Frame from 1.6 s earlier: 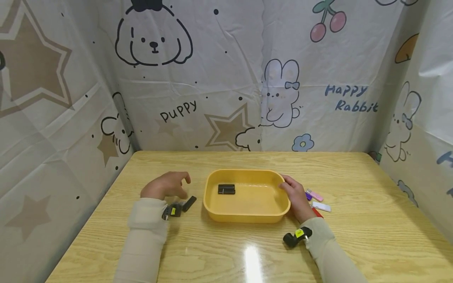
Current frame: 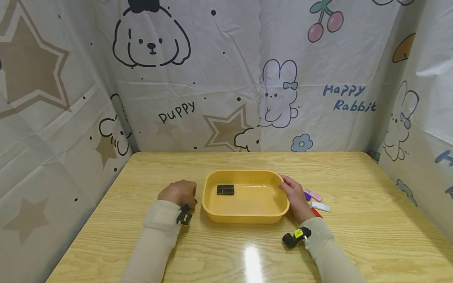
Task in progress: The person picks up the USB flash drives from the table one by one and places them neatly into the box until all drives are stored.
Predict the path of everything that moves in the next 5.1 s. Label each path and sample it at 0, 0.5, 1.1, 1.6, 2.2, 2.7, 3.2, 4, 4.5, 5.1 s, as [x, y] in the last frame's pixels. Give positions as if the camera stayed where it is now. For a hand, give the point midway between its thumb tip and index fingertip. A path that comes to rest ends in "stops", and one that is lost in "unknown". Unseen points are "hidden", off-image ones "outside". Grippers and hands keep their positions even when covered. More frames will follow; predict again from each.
black USB flash drive: [195, 202] [197, 202] [199, 193] [199, 189] [196, 185] [197, 183] [199, 180] [205, 177] [209, 176] [214, 175]
left hand: [188, 200] [188, 203] [195, 194] [194, 190] [192, 187] [192, 184] [195, 182] [203, 177] [208, 174] [213, 174]

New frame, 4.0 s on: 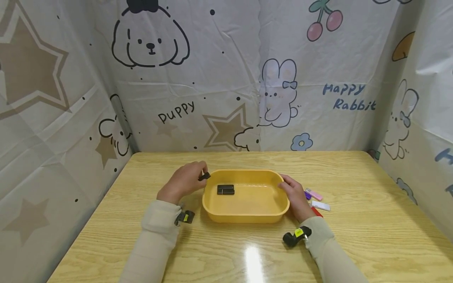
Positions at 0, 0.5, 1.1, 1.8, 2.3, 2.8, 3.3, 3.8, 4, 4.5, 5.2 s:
black USB flash drive: [205, 177] [209, 176] [214, 175] [219, 177] [224, 182] [225, 185] [227, 188] [227, 190] [227, 191] stops
left hand: [203, 177] [208, 174] [213, 174] [219, 176] [223, 181] [224, 184] [223, 188] [223, 191] stops

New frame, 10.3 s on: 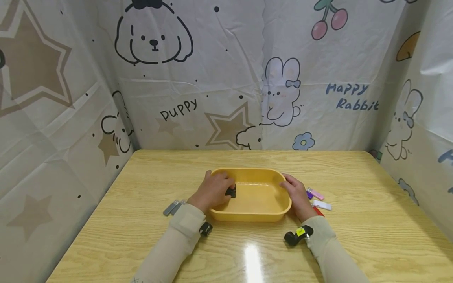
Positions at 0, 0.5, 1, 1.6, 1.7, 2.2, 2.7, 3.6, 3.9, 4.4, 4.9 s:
left hand: [227, 191] [228, 189] [228, 186] [220, 177] [219, 177] [202, 176] [193, 178] [174, 189] [168, 198] [166, 201] [166, 203]

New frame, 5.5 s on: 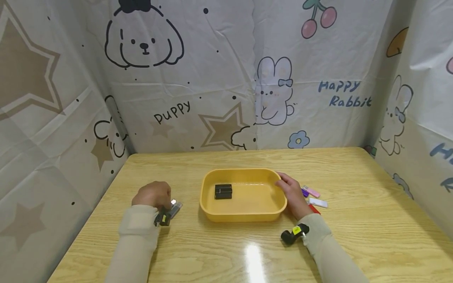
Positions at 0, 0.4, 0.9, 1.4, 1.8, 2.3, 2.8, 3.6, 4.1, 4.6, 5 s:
gray USB flash drive: [172, 204] [174, 201] [174, 200] [175, 199] [176, 193] [179, 187] [185, 182] [199, 178] [206, 178] [211, 178] [216, 181]
left hand: [164, 203] [167, 199] [164, 202] [166, 200] [170, 196] [176, 189] [180, 184] [194, 180] [201, 179] [207, 180] [211, 182]

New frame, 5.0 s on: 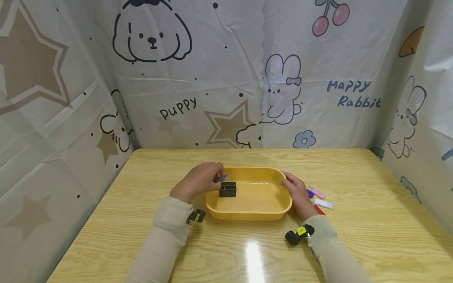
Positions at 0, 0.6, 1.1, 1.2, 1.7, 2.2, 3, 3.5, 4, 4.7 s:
gray USB flash drive: [222, 178] [227, 182] [228, 185] [228, 185] [229, 188] [229, 191] [229, 192] [230, 194] stops
left hand: [216, 179] [222, 182] [223, 185] [223, 185] [223, 189] [223, 191] [223, 192] stops

